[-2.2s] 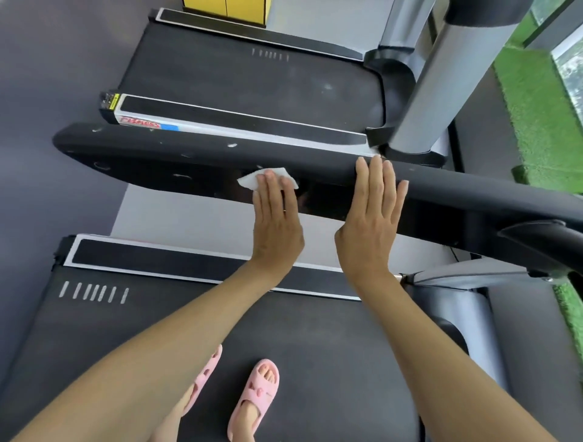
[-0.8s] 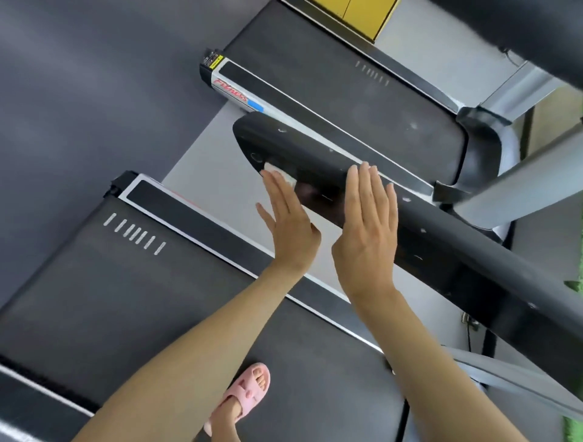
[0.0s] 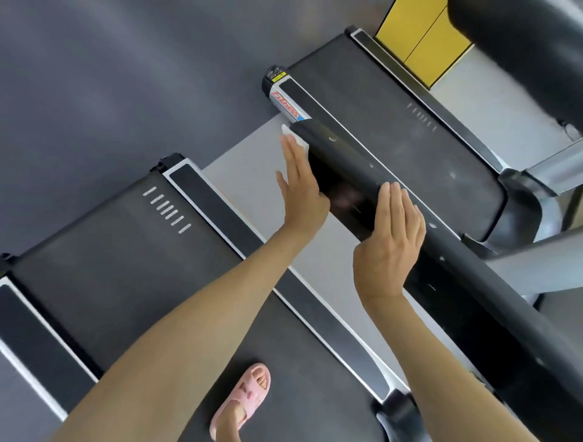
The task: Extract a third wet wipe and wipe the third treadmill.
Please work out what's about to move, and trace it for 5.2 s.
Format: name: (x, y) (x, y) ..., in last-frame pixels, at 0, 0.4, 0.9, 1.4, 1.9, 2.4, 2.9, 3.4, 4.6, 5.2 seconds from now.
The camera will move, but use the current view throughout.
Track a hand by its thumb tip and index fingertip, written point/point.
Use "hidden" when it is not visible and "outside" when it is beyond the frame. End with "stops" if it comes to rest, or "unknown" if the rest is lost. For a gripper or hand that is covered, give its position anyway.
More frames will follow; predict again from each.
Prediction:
white wet wipe: (295, 138) (299, 152) (350, 207) (335, 185) (336, 196) (373, 209) (369, 221) (340, 206) (381, 241) (438, 305)
left hand: (316, 185)/(291, 139) (336, 186)/(301, 153) (379, 251)/(365, 211) (368, 222)/(327, 180) (354, 239)/(331, 189) (391, 262)/(374, 209) (394, 272)/(364, 218) (366, 246)/(334, 200) (400, 282)/(385, 240) (444, 356)/(451, 312)
right hand: (395, 232)/(396, 186) (394, 231)/(395, 186) (381, 205)/(392, 187) (401, 232)/(396, 189) (440, 293)/(442, 237) (479, 333)/(516, 283) (475, 333)/(509, 283) (479, 333)/(507, 284) (523, 387)/(569, 333) (526, 384)/(567, 334)

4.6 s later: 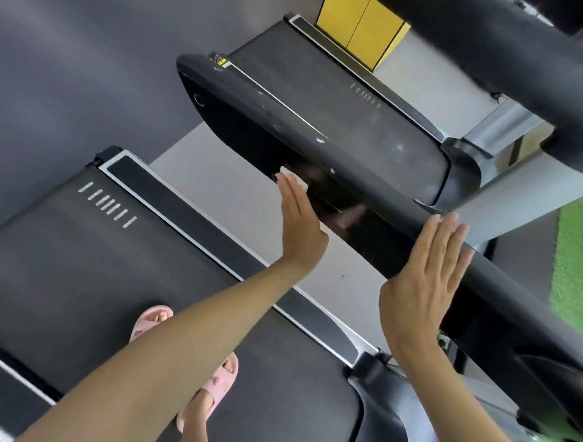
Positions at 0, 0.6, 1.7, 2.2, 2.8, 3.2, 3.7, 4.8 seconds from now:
white wet wipe: (293, 178) (352, 231) (320, 208) (348, 237) (349, 235) (292, 170) (191, 90) (178, 85)
left hand: (321, 219)/(293, 173) (368, 283)/(356, 229) (354, 252)/(320, 206) (365, 262)/(340, 239) (364, 255)/(355, 231) (324, 218)/(289, 171) (229, 127)/(186, 90) (164, 86)/(173, 64)
right hand: (422, 284)/(446, 219) (423, 280)/(447, 222) (431, 268)/(444, 221) (426, 239)/(443, 220) (418, 239)/(438, 221) (420, 279)/(442, 222) (307, 198)/(315, 140) (277, 154)/(287, 122)

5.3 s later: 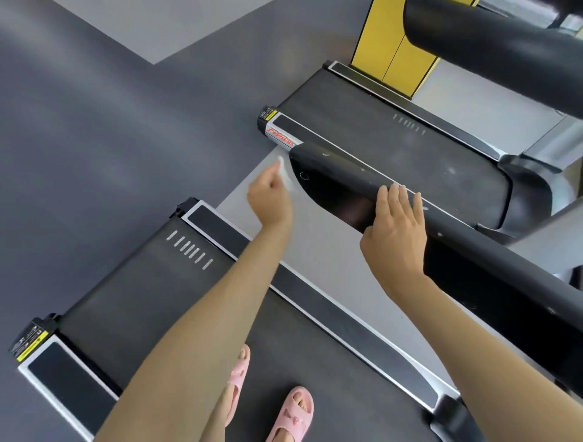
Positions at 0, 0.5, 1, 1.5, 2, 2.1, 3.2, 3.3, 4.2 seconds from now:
white wet wipe: (284, 173) (333, 194) (369, 210) (407, 231) (413, 238) (379, 219) (385, 221) (403, 223) (419, 256)
left hand: (276, 171)/(282, 175) (328, 188)/(332, 178) (363, 201)/(368, 198) (411, 223)/(406, 217) (411, 237)/(412, 229) (372, 215)/(377, 211) (371, 219)/(384, 208) (387, 219)/(397, 206) (411, 251)/(417, 248)
right hand: (384, 229)/(391, 193) (396, 230)/(395, 191) (454, 278)/(472, 231) (460, 278)/(475, 236) (463, 277)/(475, 235) (462, 277)/(476, 236) (515, 315)/(524, 268) (512, 318)/(523, 267) (507, 319)/(522, 269)

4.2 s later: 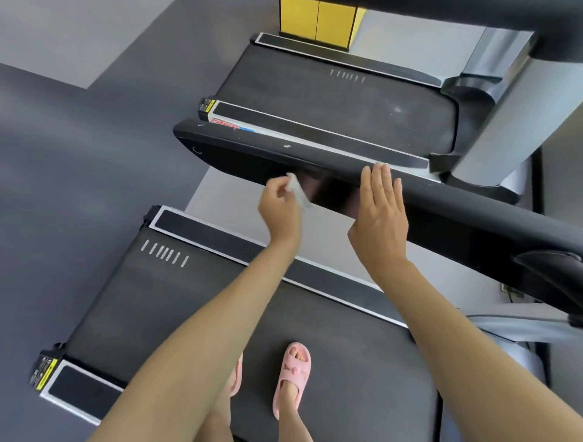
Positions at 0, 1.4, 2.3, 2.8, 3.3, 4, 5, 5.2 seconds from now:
white wet wipe: (297, 189) (395, 209) (446, 221) (455, 226) (431, 245) (454, 241) (461, 243) (457, 246)
left hand: (288, 187)/(293, 182) (380, 208)/(392, 206) (429, 218)/(439, 214) (443, 221)/(453, 221) (429, 236)/(440, 223) (448, 263)/(447, 250) (480, 210)/(467, 215) (470, 216)/(460, 221)
right hand: (374, 219)/(373, 173) (475, 241)/(483, 202) (472, 232)/(477, 206) (467, 247)/(475, 205) (444, 245)/(436, 244) (458, 262)/(464, 252) (485, 281)/(553, 253) (494, 280)/(568, 249)

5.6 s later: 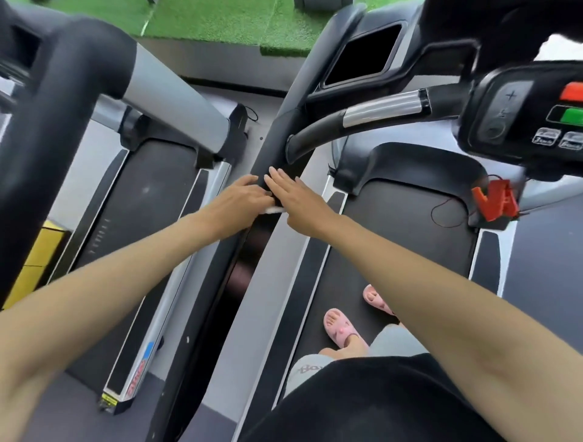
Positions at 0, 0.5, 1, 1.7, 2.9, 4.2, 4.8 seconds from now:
white wet wipe: (273, 210) (244, 278) (245, 233) (205, 318) hidden (40, 380) (97, 309)
left hand: (251, 200)/(264, 210) (211, 268)/(225, 280) (244, 249)/(236, 260) (196, 345)/(199, 350) outside (33, 380)/(38, 371) (93, 316)/(100, 306)
right hand: (295, 207)/(268, 171) (285, 220)/(252, 192) (286, 231)/(258, 199) (253, 299)/(212, 282) (196, 420)/(148, 407) (52, 387)/(59, 384) (109, 312)/(106, 312)

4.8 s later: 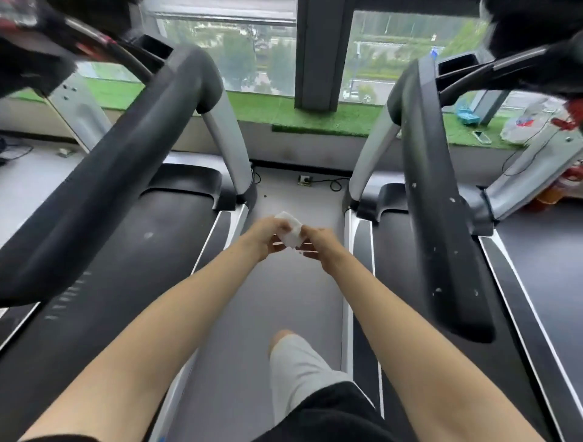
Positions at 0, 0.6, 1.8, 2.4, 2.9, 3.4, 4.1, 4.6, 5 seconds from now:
white wet wipe: (290, 230) (299, 198) (382, 46) (429, 31) (452, 57) (443, 64) (429, 72) (439, 68) (450, 64)
left hand: (297, 230)/(296, 224) (301, 200)/(302, 192) (381, 50)/(384, 44) (428, 37)/(432, 30) (450, 55)/(453, 58) (440, 64)/(445, 65) (429, 71)/(431, 72) (440, 67)/(436, 70) (444, 66)/(451, 64)
right hand: (300, 235)/(296, 236) (310, 207)/(306, 209) (387, 53)/(383, 53) (430, 38)/(432, 40) (439, 47)/(436, 53) (428, 60)/(427, 64) (428, 61)/(429, 65) stops

